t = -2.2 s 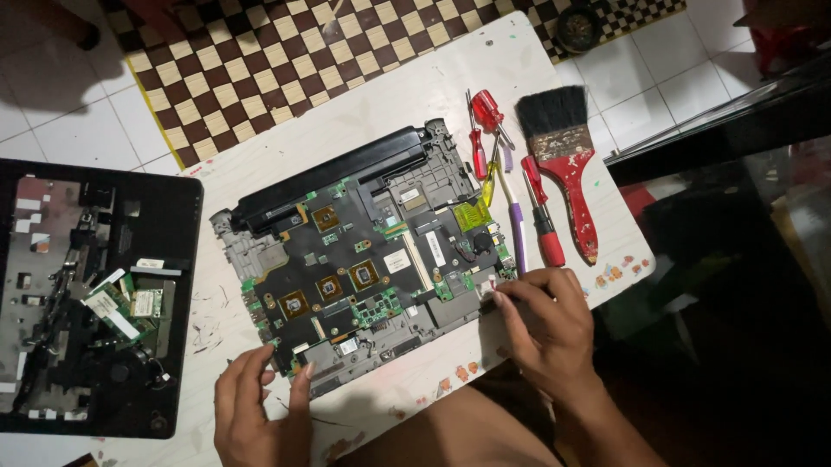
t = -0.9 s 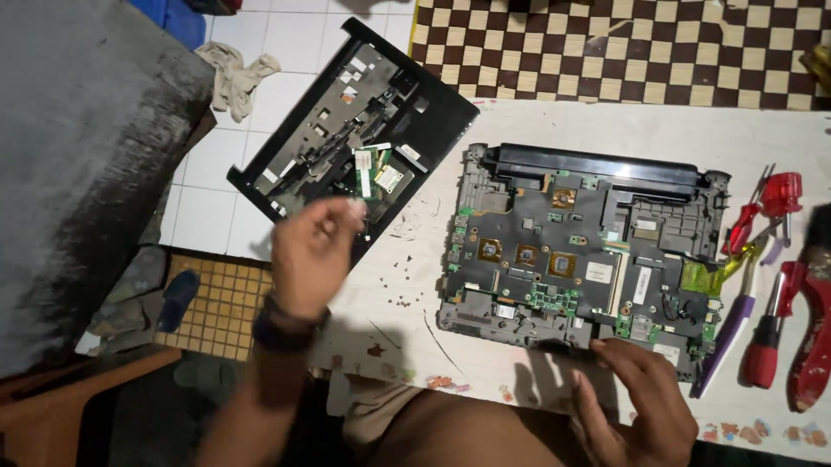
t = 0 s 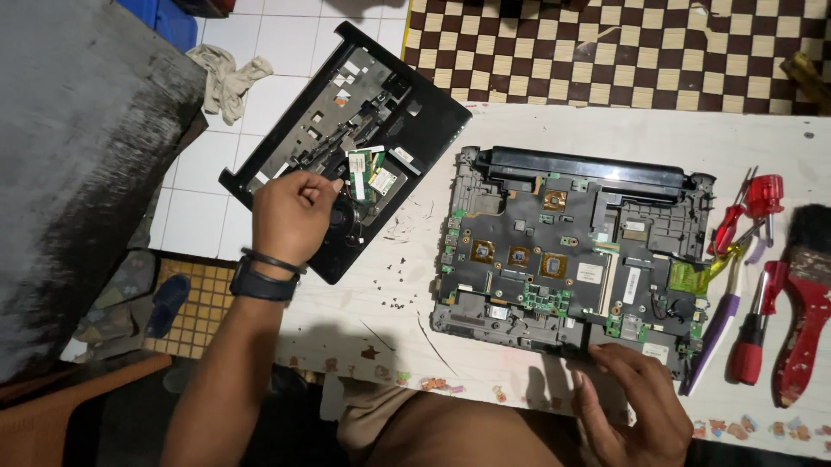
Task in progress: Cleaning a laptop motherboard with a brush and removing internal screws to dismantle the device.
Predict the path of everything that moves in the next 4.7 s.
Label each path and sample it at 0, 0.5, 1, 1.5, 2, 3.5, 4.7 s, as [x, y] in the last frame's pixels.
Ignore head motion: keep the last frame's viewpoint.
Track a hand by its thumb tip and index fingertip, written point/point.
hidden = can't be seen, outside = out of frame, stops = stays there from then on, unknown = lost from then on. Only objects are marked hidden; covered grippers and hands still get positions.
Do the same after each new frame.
purple and white toothbrush: [725, 311] [725, 311] [725, 311] [725, 311] [780, 339] [583, 379] [597, 401]
small wired component: [338, 185] [346, 193] [356, 201] [366, 210] [478, 274] [517, 313] [528, 293]
left hand: [336, 185]/[328, 203] [349, 219]/[343, 206] [365, 218]/[363, 207] [363, 213]/[361, 206] [470, 287]/[488, 285] [509, 318]/[521, 313] [513, 312]/[521, 305]
right hand: [579, 373]/[594, 349] [761, 377]/[778, 371] [826, 394]/outside [748, 337]/[754, 342] [763, 372]/[768, 369] [620, 413]/[599, 376] [620, 420]/[608, 378]

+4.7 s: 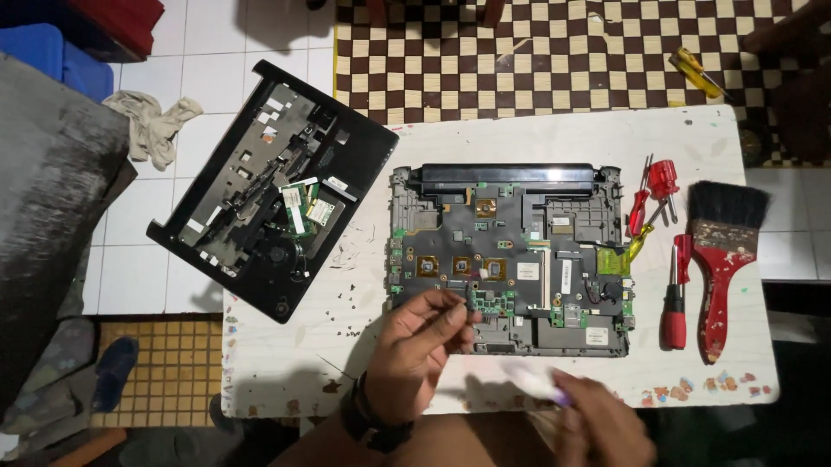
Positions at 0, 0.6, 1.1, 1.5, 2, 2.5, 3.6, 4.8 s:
purple and white toothbrush: [548, 389] [512, 352] [518, 340] [505, 344] [504, 346] [501, 343] [562, 315] [644, 346]
small wired component: [470, 298] [465, 307] [464, 307] [458, 301] [452, 299] [450, 298] [297, 242] hidden
left hand: [459, 318]/[465, 311] [457, 324]/[471, 314] [456, 320]/[468, 310] [455, 315]/[464, 308] [446, 311]/[471, 298] [451, 315]/[472, 309] [319, 231]/[294, 236] [421, 312]/[410, 284]
right hand: [570, 403]/[556, 365] [539, 381]/[521, 352] [543, 375]/[528, 347] [532, 375]/[515, 350] [531, 380]/[518, 352] [528, 376]/[514, 348] [586, 349]/[577, 326] [649, 385]/[652, 366]

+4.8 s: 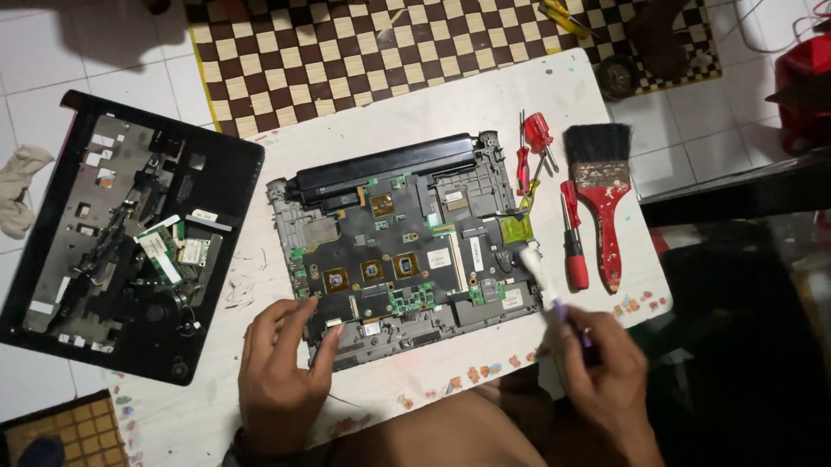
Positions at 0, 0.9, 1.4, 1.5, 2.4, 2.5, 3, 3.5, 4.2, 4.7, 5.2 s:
purple and white toothbrush: [554, 298] [613, 328] [562, 246] [570, 244] [611, 237] [611, 237] [601, 236] [423, 329] [541, 262] hidden hidden
laptop motherboard: [409, 259] [409, 259] [410, 268] [412, 268] [417, 274] [418, 275] [405, 296] [389, 253] [376, 242] [442, 303] [459, 330]
left hand: [336, 329]/[316, 304] [338, 328]/[318, 302] [330, 331]/[307, 304] [324, 331]/[309, 306] [294, 344]/[287, 314] [280, 342]/[292, 314] [255, 341]/[312, 322] [286, 318]/[287, 371] [257, 314]/[286, 298] [326, 395]/[285, 324] [274, 418]/[91, 372]
right hand: [567, 333]/[567, 313] [620, 348]/[620, 325] [545, 278]/[553, 260] [546, 275]/[555, 255] [567, 271]/[571, 257] [570, 270]/[574, 253] [556, 269]/[562, 251] [458, 354]/[439, 330] [542, 292]/[537, 267] [624, 234]/[623, 206] [704, 257]/[626, 244]

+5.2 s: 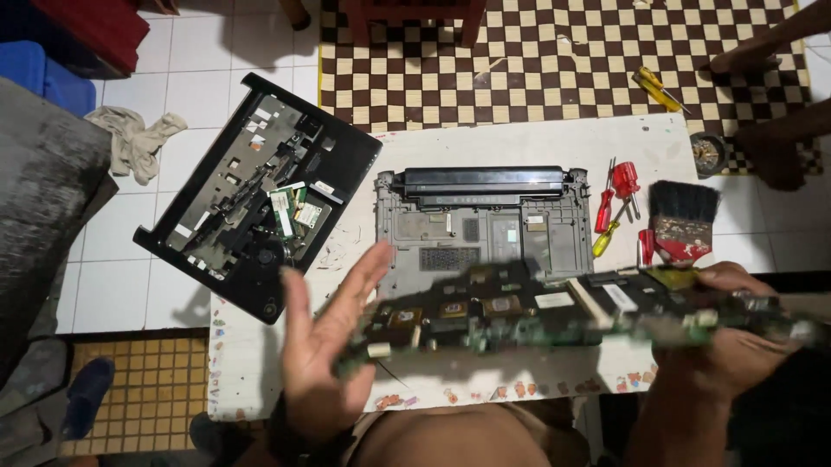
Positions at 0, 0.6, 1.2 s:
purple and white toothbrush: hidden [593, 283] [528, 285]
laptop motherboard: [552, 311] [490, 258] [492, 264]
left hand: [379, 345]/[290, 256] [406, 302]/[413, 286] [398, 302]/[401, 285]
right hand: [790, 316]/[709, 289] [600, 321]/[598, 292] [549, 326]/[540, 294]

